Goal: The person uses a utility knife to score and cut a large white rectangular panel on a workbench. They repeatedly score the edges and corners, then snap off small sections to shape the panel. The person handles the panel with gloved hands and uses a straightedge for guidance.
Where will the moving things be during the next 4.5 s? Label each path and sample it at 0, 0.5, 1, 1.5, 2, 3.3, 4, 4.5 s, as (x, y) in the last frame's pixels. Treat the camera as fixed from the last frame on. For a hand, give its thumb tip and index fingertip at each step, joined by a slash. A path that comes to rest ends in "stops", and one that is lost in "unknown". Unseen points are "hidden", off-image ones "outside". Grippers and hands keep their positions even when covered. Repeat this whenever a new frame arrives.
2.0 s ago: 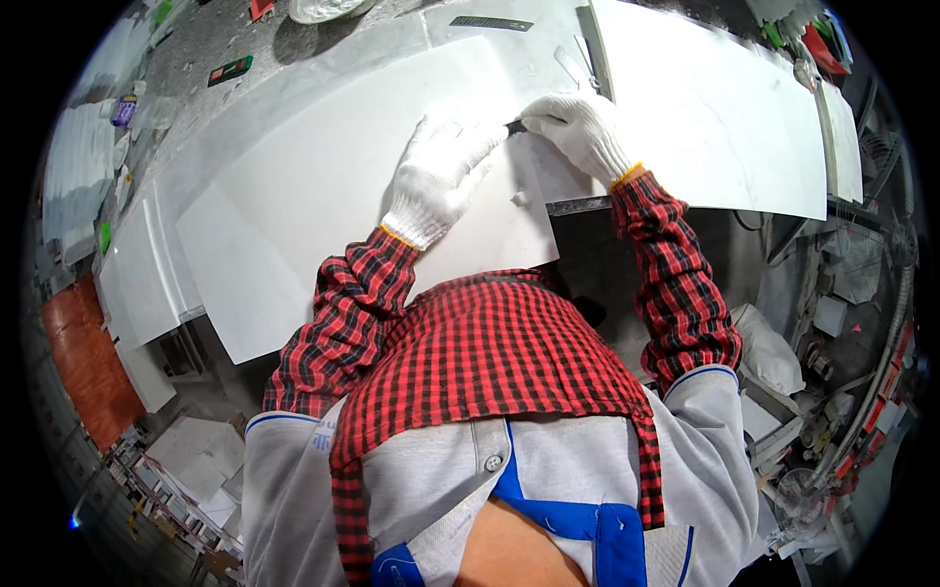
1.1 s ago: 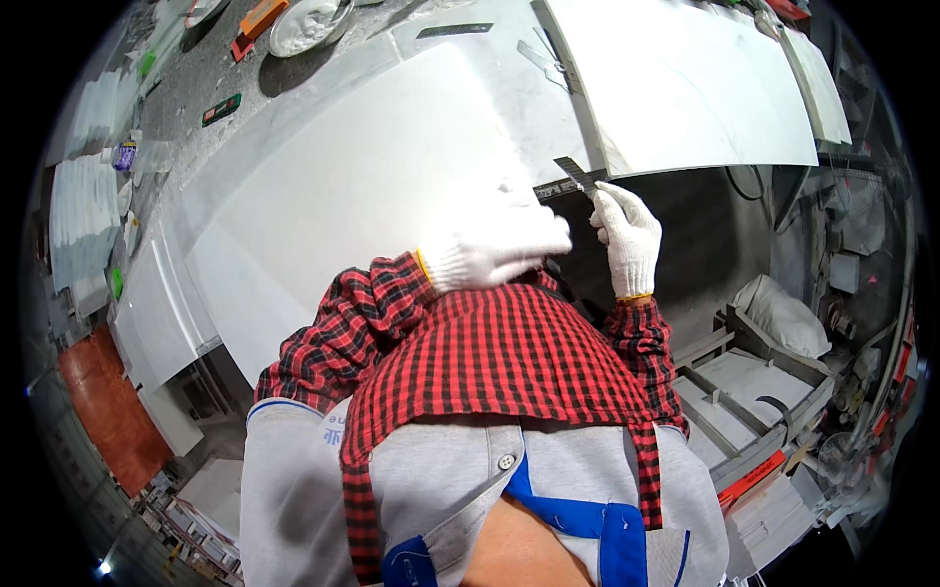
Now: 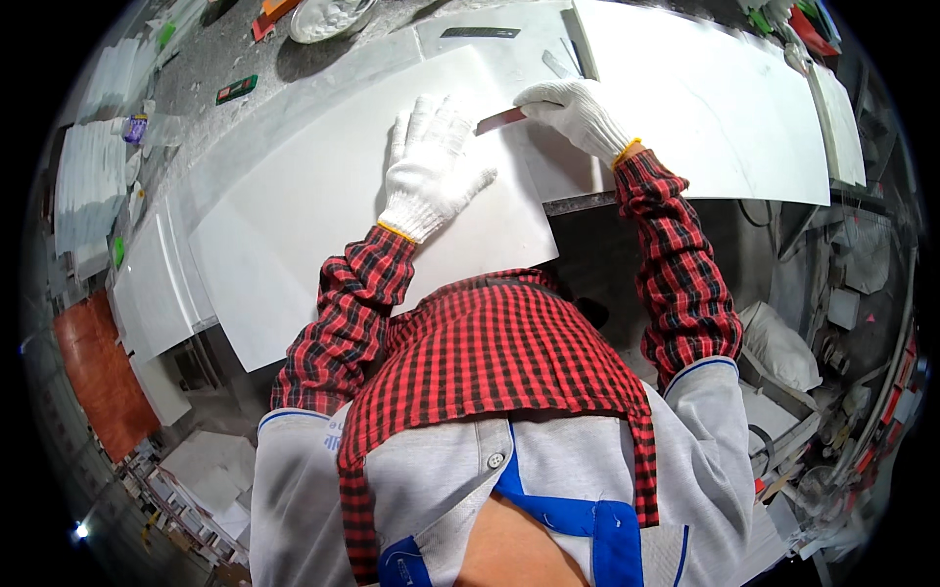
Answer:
large white rectangular stone panel: (364, 198) (364, 193) (360, 199) (368, 205) (359, 214) (314, 245) (389, 206) (352, 213)
dark snap-off utility blade: (501, 119) (504, 129) (515, 175) (595, 215) (585, 183) (576, 166) (584, 113) (467, 71)
left hand: (487, 167)/(473, 111) (491, 175)/(479, 126) (491, 183)/(488, 149) (458, 119)/(446, 88) (246, 261)/(225, 253) (235, 339)/(241, 334) (230, 322)/(243, 321) (233, 328)/(245, 324)
right hand: (530, 110)/(524, 102) (529, 119)/(525, 114) (548, 178)/(544, 170) (610, 238)/(605, 228) (592, 213)/(588, 209) (594, 187)/(589, 186) (606, 140)/(603, 132) (492, 76)/(489, 76)

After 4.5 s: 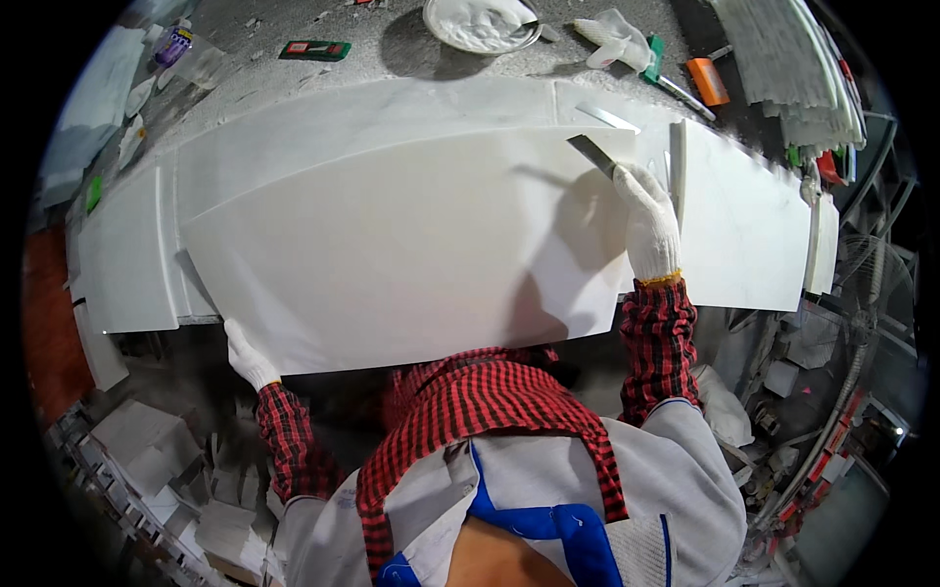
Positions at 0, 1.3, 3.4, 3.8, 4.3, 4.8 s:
large white rectangular stone panel: (419, 242) (384, 114) (427, 258) (475, 285) (480, 327) (455, 301)
dark snap-off utility blade: (593, 154) hidden (580, 303) (603, 310) (564, 347) (565, 302)
left hand: (226, 326)/(236, 320) (145, 220)/(160, 194) (208, 345)/(211, 333) (423, 176)/(411, 137) (525, 185)/(531, 154) (566, 170)/(565, 148)
right hand: (619, 174)/(608, 166) (765, 175)/(752, 142) (570, 333)/(560, 324) (590, 330)/(586, 322) (560, 366)/(553, 365) (576, 318)/(562, 315)

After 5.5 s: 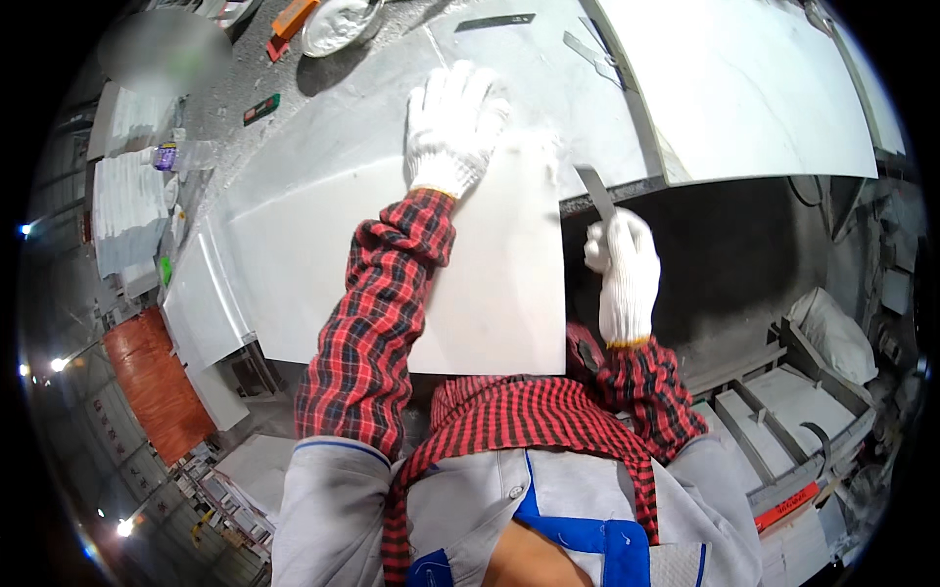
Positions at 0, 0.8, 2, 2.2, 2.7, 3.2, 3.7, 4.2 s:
large white rectangular stone panel: (411, 264) (402, 252) (488, 238) (463, 214) (364, 221) (348, 197) (312, 225) (343, 252)
dark snap-off utility blade: (596, 192) (594, 289) (800, 206) (828, 103) outside outside outside outside
left hand: (502, 107)/(487, 76) (343, 181)/(339, 170) (289, 277)/(305, 270) (297, 291)/(325, 282) (299, 288)/(334, 288) (322, 290)/(345, 290) (266, 300)/(293, 267) (185, 315)/(197, 284)
right hand: (617, 220)/(605, 217) (593, 312)/(576, 303) (787, 242)/(772, 233) (823, 162)/(803, 147) outside outside outside outside

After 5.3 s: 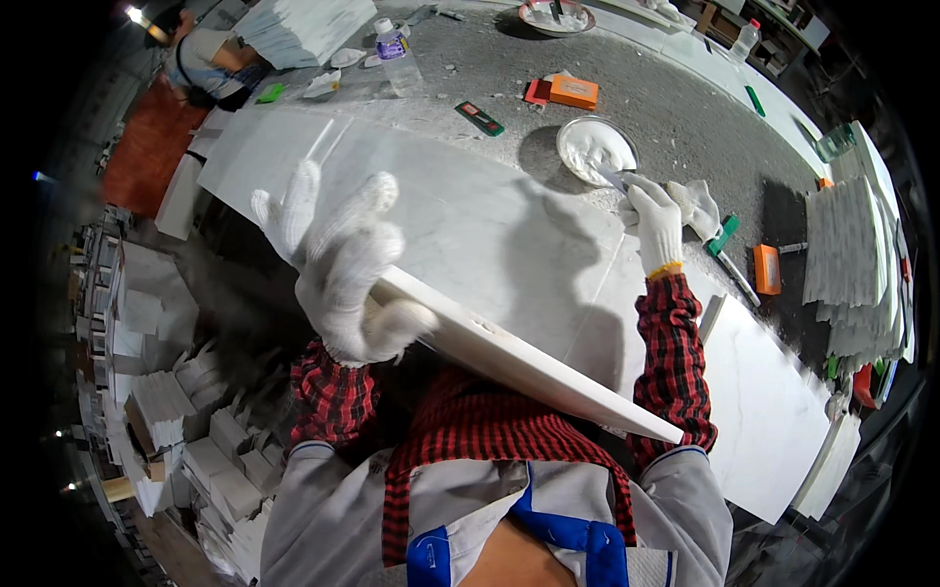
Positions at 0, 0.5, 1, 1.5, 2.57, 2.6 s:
dark snap-off utility blade: (613, 178) (604, 216) (562, 291) (560, 292) (635, 187) (642, 179)
left hand: (432, 312)/(394, 224) (450, 330)/(483, 191) (439, 304)/(539, 182) (443, 309)/(533, 181) (442, 291)/(549, 170) (444, 289)/(550, 165)
right hand: (633, 188)/(623, 176) (670, 235)/(636, 219) (638, 285)/(603, 265) (633, 301)/(602, 270) (689, 211)/(665, 197) (689, 199)/(667, 186)

